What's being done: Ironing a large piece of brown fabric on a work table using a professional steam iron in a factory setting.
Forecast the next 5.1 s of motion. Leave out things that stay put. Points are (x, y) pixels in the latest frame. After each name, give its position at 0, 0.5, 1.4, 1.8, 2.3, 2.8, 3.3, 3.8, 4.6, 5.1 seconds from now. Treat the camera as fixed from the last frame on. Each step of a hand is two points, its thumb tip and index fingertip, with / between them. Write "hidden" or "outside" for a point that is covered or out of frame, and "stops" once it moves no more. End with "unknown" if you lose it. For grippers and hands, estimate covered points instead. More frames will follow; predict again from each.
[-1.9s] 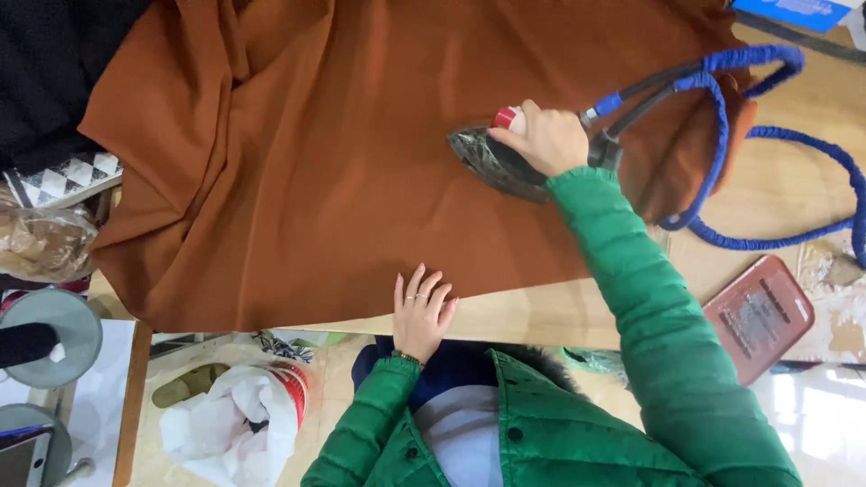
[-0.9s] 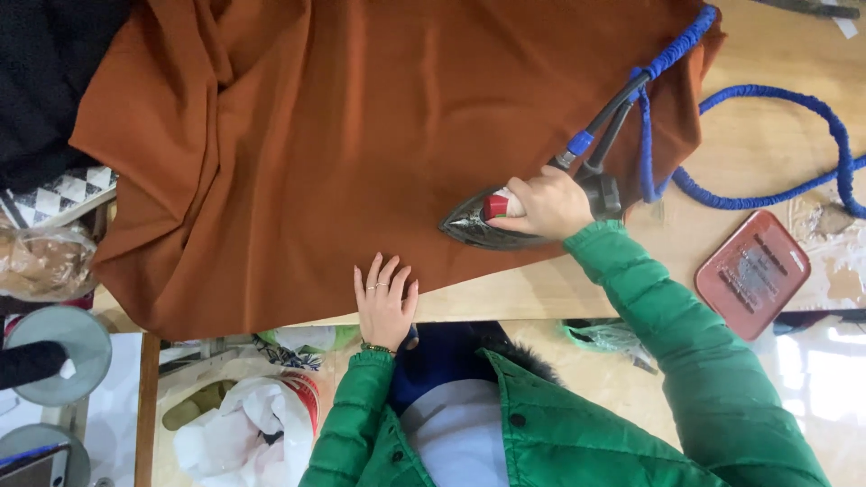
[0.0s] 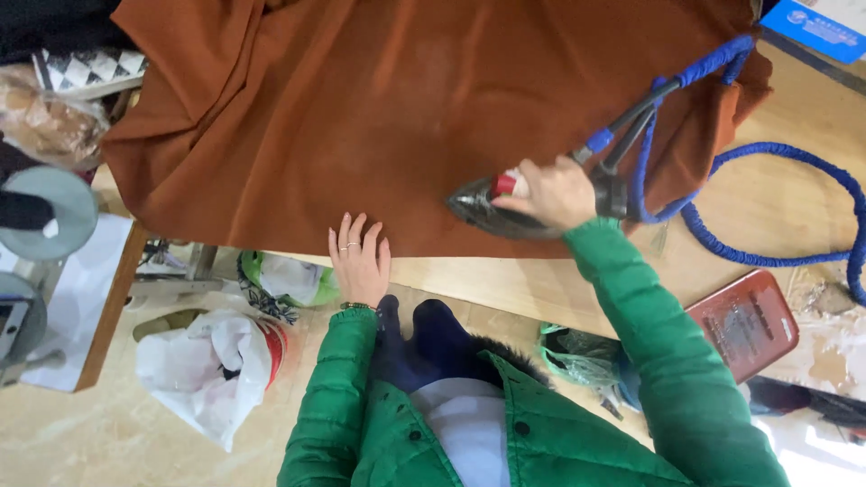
steam iron with blue hose: (532, 203) (527, 237) (445, 210) (455, 123) (467, 88) (464, 187) (476, 206) (492, 96) (507, 1) (513, 89)
left hand: (385, 238)/(380, 224) (372, 264)/(362, 247) (344, 231)/(340, 220) (347, 223)/(337, 210) (346, 225)/(337, 207) (342, 211)/(332, 195) (328, 72)/(319, 55) (307, 89)/(270, 58) (419, 184)/(396, 147) (420, 188)/(402, 153)
right hand: (496, 207)/(528, 181) (486, 247)/(517, 220) (400, 210)/(435, 189) (417, 95)/(459, 89) (427, 45)/(473, 50) (426, 188)/(463, 169) (435, 212)/(471, 191) (452, 82)/(493, 64) outside (475, 77)/(514, 60)

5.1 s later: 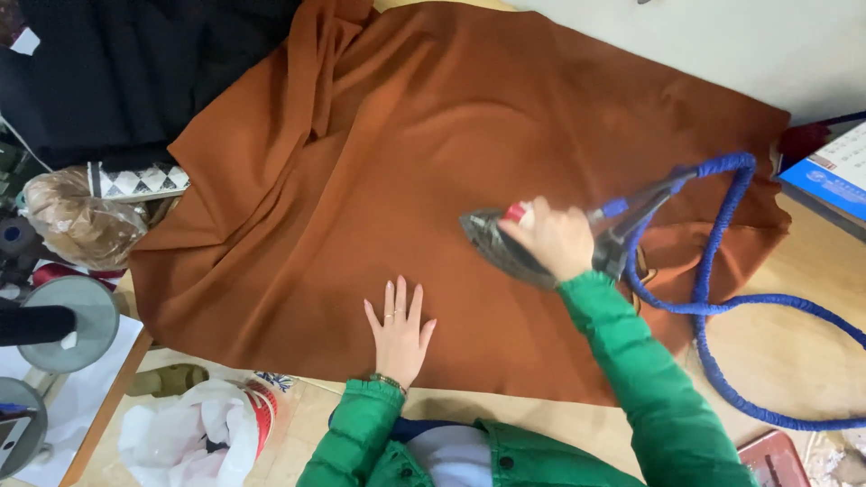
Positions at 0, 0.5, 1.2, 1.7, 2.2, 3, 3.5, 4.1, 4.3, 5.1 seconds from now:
steam iron with blue hose: (536, 245) (528, 213) (531, 122) (496, 236) (395, 293) (446, 144) (472, 128) (432, 188) (441, 176) (501, 119)
left hand: (435, 319)/(421, 286) (447, 340)/(442, 308) (448, 343)/(443, 309) (428, 345)/(430, 320) (330, 313)/(320, 305) (343, 291)/(339, 266) (352, 284)/(348, 259) (363, 287)/(361, 258) stops
right hand: (500, 229)/(539, 218) (492, 191)/(530, 183) (501, 81)/(534, 91) (463, 221)/(498, 210) (356, 292)/(394, 281) (428, 98)/(463, 118) (453, 80)/(489, 105) (407, 161)/(445, 164) (414, 146)/(451, 149) (481, 69)/(515, 90)

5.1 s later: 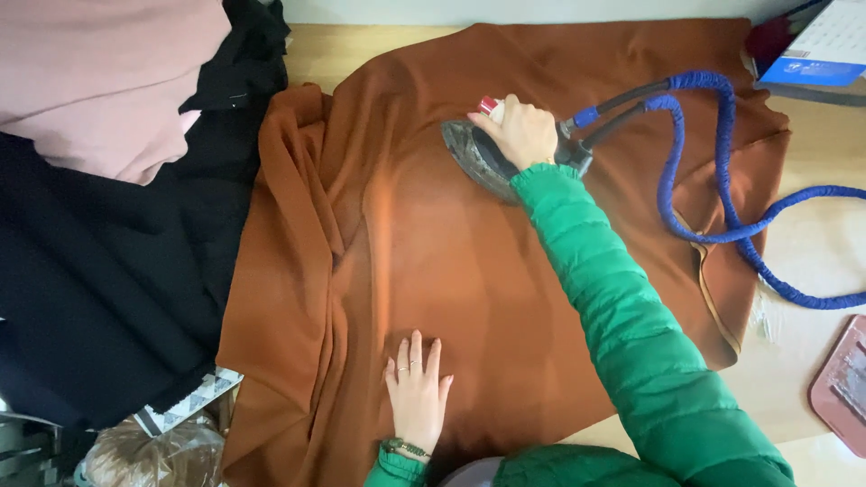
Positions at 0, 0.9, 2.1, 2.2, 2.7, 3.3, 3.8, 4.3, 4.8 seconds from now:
steam iron with blue hose: (509, 153) (494, 200) (566, 304) (576, 281) (559, 170) (556, 173) (600, 326) (657, 299) (649, 228)
left hand: (448, 377)/(436, 342) (391, 260)/(375, 234) (380, 250)/(376, 235) (380, 252)/(375, 236) (379, 252)/(375, 238) (376, 251)/(373, 237) (377, 249)/(374, 235) (384, 252)/(373, 230) (610, 375)/(603, 334)
right hand: (470, 114)/(509, 119) (450, 191)/(486, 172) (527, 311)/(562, 293) (532, 273)/(571, 262) (526, 138)/(565, 136) (523, 137)/(559, 137) (558, 330)/(597, 310) (619, 290)/(660, 279) (608, 223)/(644, 199)

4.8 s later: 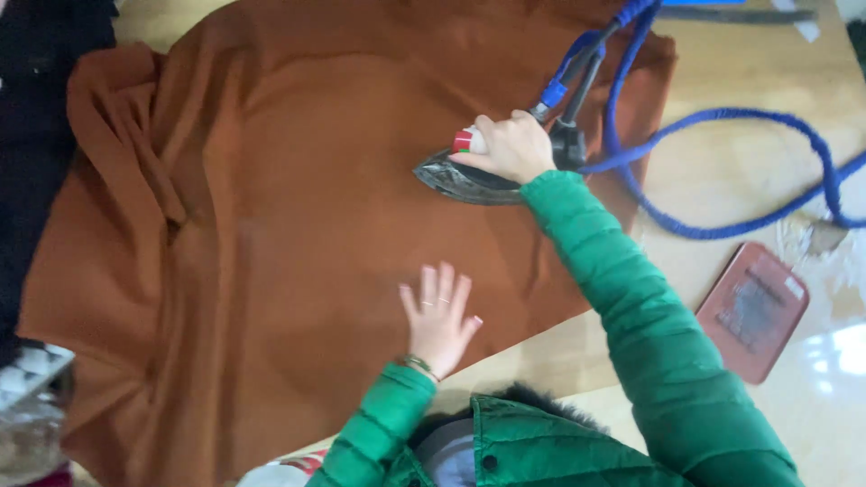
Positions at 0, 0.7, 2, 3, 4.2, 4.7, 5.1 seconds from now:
steam iron with blue hose: (495, 165) (505, 202) (565, 307) (489, 217) (444, 133) (468, 181) (507, 253)
left hand: (477, 320)/(466, 280) (599, 368)/(594, 336) (580, 382)/(569, 379) (457, 351)/(433, 335) (462, 364)/(434, 335) (465, 363)/(432, 332) (466, 369)/(434, 337)
right hand: (454, 163)/(487, 135) (464, 213)/(483, 178) (540, 346)/(553, 306) (449, 233)/(471, 196) (393, 123)/(427, 97) (426, 192)/(452, 154) (475, 279)/(494, 241)

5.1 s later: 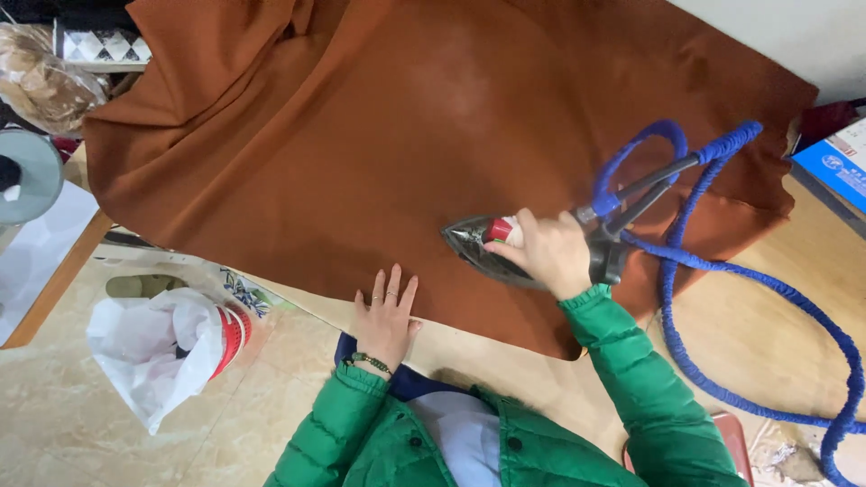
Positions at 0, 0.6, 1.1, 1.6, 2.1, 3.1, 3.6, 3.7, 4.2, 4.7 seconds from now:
steam iron with blue hose: (529, 249) (537, 182) (547, 130) (548, 119) (518, 234) (512, 299) (513, 279) (514, 273) (528, 209) (537, 179)
left hand: (419, 324)/(415, 278) (411, 324)/(412, 280) (414, 307)/(408, 281) (409, 304)/(411, 263) (387, 302)/(381, 255) (376, 279)/(370, 255) (374, 278)/(370, 253) (373, 276)/(369, 254) (389, 271)/(378, 264) (378, 279)/(371, 263)
right hand: (487, 249)/(526, 232) (495, 161)/(538, 149) (511, 87)/(555, 95) (507, 97)/(550, 84) (474, 243)/(512, 218) (466, 307)/(503, 289) (466, 284)/(502, 265) (465, 277)/(503, 259) (488, 199)/(529, 188) (497, 160)/(541, 149)

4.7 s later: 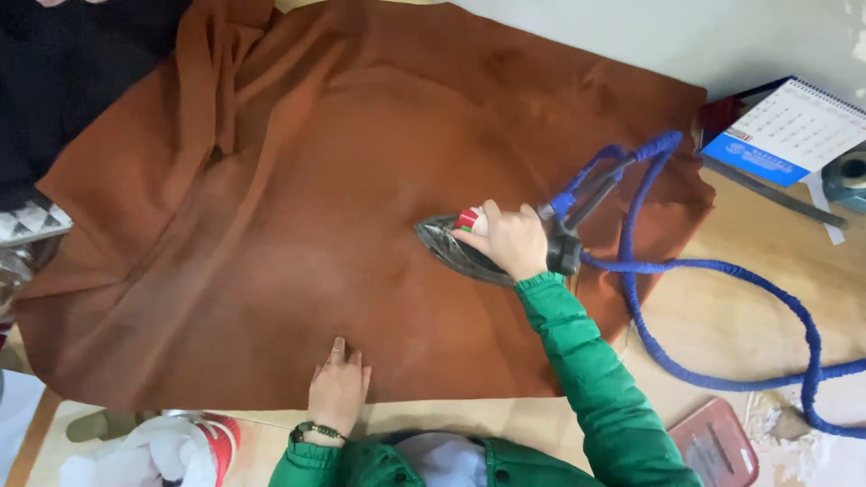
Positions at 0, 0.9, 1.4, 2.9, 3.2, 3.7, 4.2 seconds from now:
steam iron with blue hose: (494, 243) (478, 330) (478, 332) (474, 351) (500, 282) (444, 379) (436, 394)
left hand: (366, 368)/(355, 353) (357, 323)/(344, 294) (276, 237)/(296, 232) (364, 308)/(364, 267) (349, 340)/(343, 296) (323, 345)/(312, 313) (321, 348)/(310, 316)
right hand: (453, 234)/(490, 215) (436, 341)/(469, 316) (439, 339)/(477, 320) (430, 359)/(471, 343) (459, 275)/(501, 261) (397, 397)/(436, 370) (388, 413)/(426, 388)

